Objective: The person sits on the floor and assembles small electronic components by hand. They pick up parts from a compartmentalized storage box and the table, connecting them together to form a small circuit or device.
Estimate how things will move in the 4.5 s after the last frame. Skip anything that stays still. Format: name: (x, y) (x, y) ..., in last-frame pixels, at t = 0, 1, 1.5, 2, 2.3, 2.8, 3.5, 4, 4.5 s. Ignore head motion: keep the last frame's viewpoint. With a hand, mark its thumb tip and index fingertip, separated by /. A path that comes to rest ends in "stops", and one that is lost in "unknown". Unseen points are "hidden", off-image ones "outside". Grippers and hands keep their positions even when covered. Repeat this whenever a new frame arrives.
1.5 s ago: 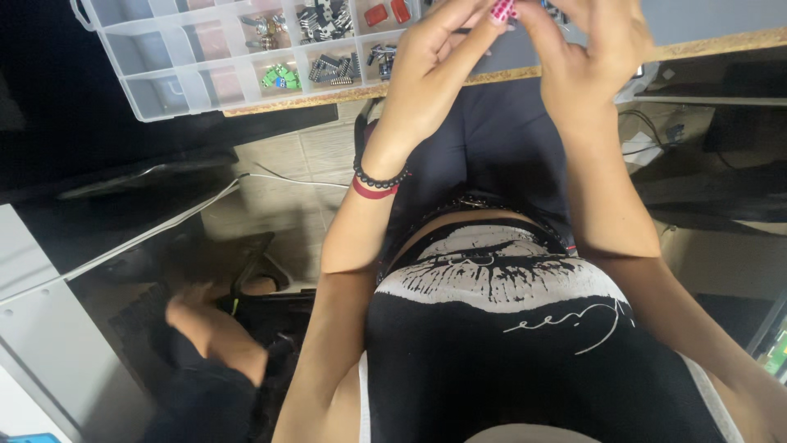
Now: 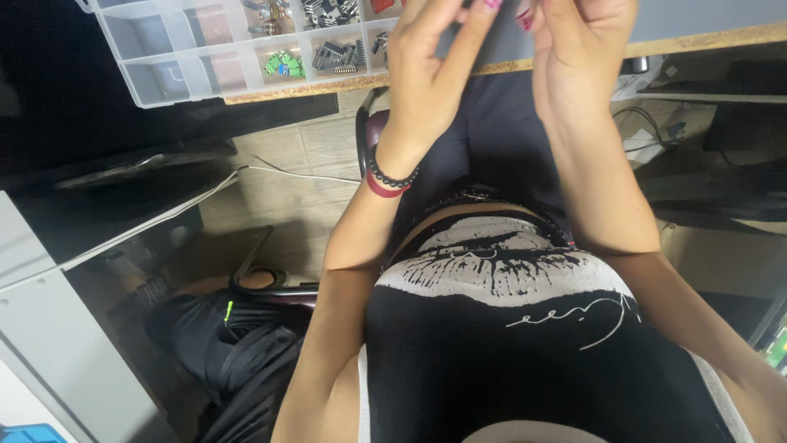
small blue component: hidden (506, 25) (503, 39) (500, 38) (493, 34) (503, 55) (490, 52) (458, 57) (403, 81)
left hand: (486, 8)/(487, 6) (491, 26)/(502, 12) (491, 48)/(507, 28) (504, 54)/(503, 33) (508, 49)/(497, 25) (488, 61)/(504, 40) (494, 70)/(487, 37) (430, 68)/(451, 46) (387, 93)/(405, 72)
right hand: outside (494, 35)/(541, 6) (488, 33)/(509, 30) (486, 29)/(494, 30) (481, 29)/(496, 26) (480, 53)/(506, 42) (478, 40)/(479, 36) (437, 69)/(429, 38) (388, 89)/(391, 59)

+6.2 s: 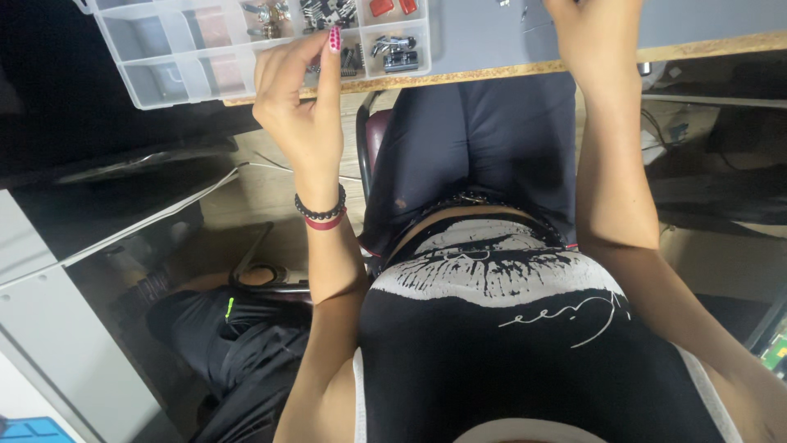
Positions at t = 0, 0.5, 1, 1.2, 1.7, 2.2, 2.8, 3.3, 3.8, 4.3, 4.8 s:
small blue component: hidden hidden (507, 4) (490, 28) (466, 51) (462, 66) (458, 68) (460, 66) hidden hidden hidden
left hand: (330, 42)/(335, 40) (364, 48)/(370, 37) (459, 59)/(462, 14) (466, 57)/(473, 15) (468, 64)/(469, 44) (469, 78)/(486, 63) (460, 80)/(468, 70) (447, 74)/(461, 49) (437, 53)/(445, 25) (457, 56)/(469, 34) (455, 59)/(455, 27)

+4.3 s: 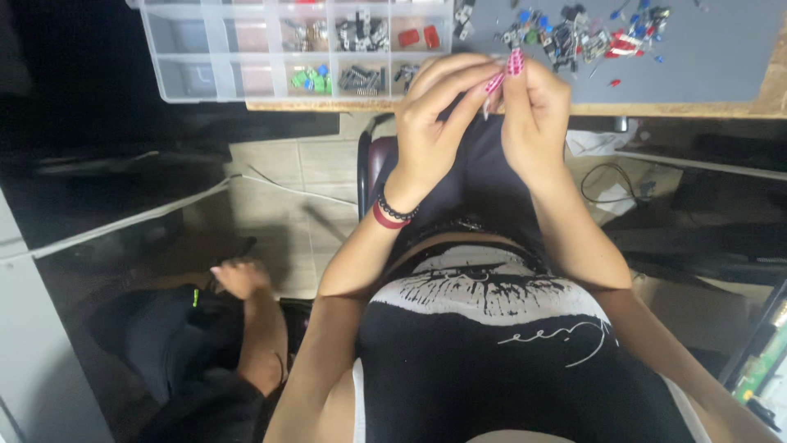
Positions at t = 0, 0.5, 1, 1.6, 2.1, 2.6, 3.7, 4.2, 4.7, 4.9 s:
small blue component: hidden hidden (465, 78) (406, 113) (349, 85) (317, 79) hidden hidden hidden hidden
left hand: (484, 84)/(497, 67) (480, 87)/(485, 59) (436, 101)/(438, 67) (409, 129)/(411, 97) (361, 93)/(353, 75) (329, 87)/(316, 73) (325, 78)/(322, 72) (349, 75)/(350, 72) (463, 56)/(476, 41) (522, 57)/(529, 39)
right hand: (513, 62)/(492, 101) (497, 66)/(485, 92) (454, 75)/(468, 71) (409, 113)/(400, 102) (429, 100)/(435, 79) (494, 104)/(495, 109) unknown

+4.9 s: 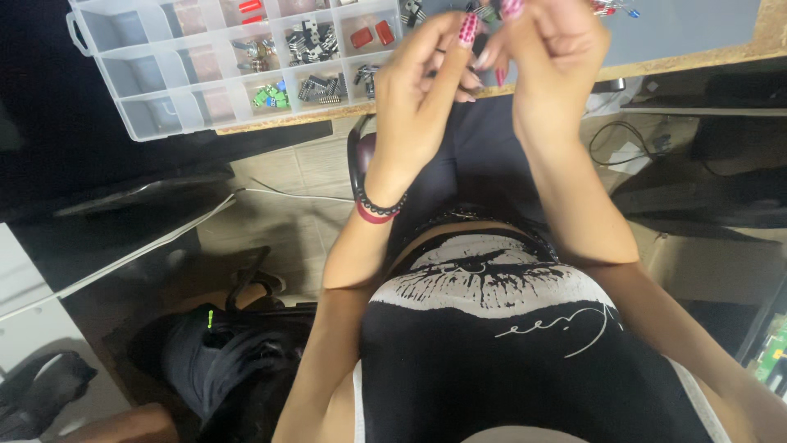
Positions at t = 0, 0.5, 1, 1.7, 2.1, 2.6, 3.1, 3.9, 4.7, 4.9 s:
black three-legged transistor with metal tab: (489, 15) (444, 46) hidden hidden (427, 111) (427, 102) (429, 95) (432, 84) (428, 72) (432, 68)
left hand: (466, 46)/(473, 24) (424, 44)/(438, 84) (425, 63)/(426, 39) (436, 89)/(426, 78) (425, 106)/(442, 99) (439, 111)/(425, 110) (436, 109)/(438, 98) (439, 98)/(452, 87) (428, 98)/(423, 62) (403, 75)/(423, 101)
right hand: (505, 4)/(499, 24) (456, 44)/(457, 39) (440, 53)/(433, 73) (408, 80)/(416, 56) (411, 121)/(416, 85) (416, 105)/(415, 90) (418, 102)/(425, 73) (414, 92)/(427, 66) (439, 54)/(454, 92) (448, 53)/(458, 88)

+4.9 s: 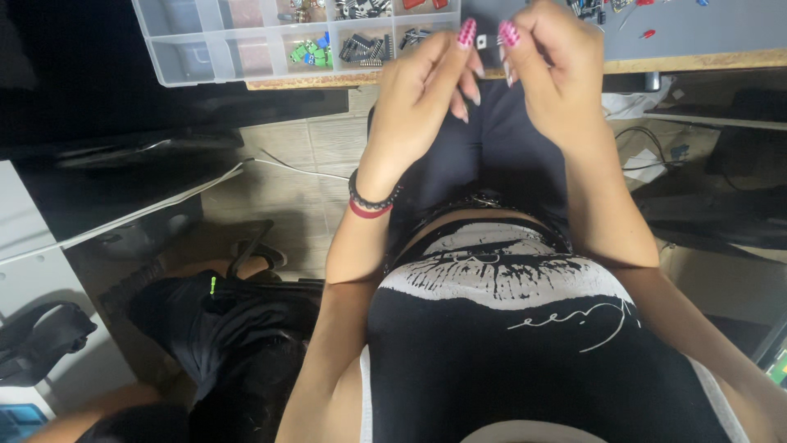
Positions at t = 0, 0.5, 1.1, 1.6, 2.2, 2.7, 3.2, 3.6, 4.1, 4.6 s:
black three-legged transistor with metal tab: (488, 41) (491, 41) (482, 32) (473, 34) (473, 58) (486, 59) (469, 53) (474, 67) (464, 70) (418, 53)
left hand: (465, 41)/(477, 74) (474, 46)/(480, 70) (468, 34)/(473, 61) (459, 28)/(463, 71) (464, 47)/(477, 55) (463, 48)/(500, 59) (475, 66)/(492, 62) (482, 76)/(500, 82) (462, 65)/(478, 55) (430, 53)/(413, 75)
right hand: (509, 24)/(511, 64) (511, 17)/(505, 68) (503, 23)/(503, 57) (489, 38)/(492, 39) (477, 84)/(512, 10) (479, 84)/(506, 33) (458, 68)/(472, 37) (455, 84)/(472, 52) (445, 84)/(454, 39) (404, 48)/(419, 43)

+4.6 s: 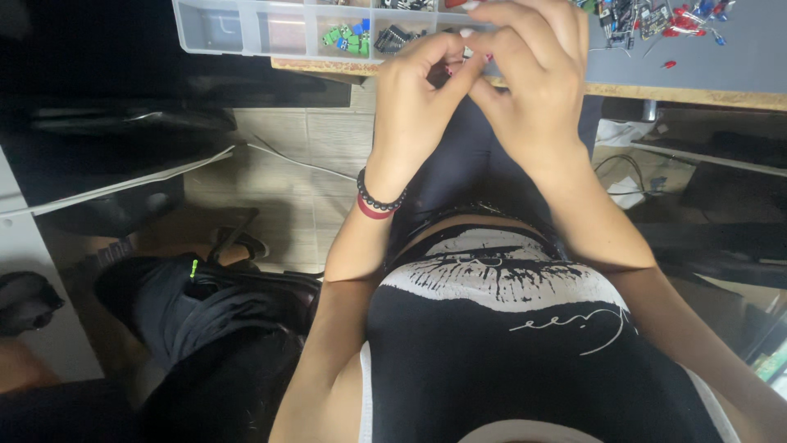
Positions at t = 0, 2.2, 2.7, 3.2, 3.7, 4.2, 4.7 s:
small dark component with leads: hidden hidden hidden outside (579, 1) (542, 27) (546, 29)
left hand: (478, 55)/(457, 74) outside (424, 8)/(421, 5) (516, 22)/outside (527, 21)/outside (537, 36)/(547, 6) (524, 31)/(524, 35)
right hand: (455, 45)/(471, 43) (662, 4)/(668, 19) unknown

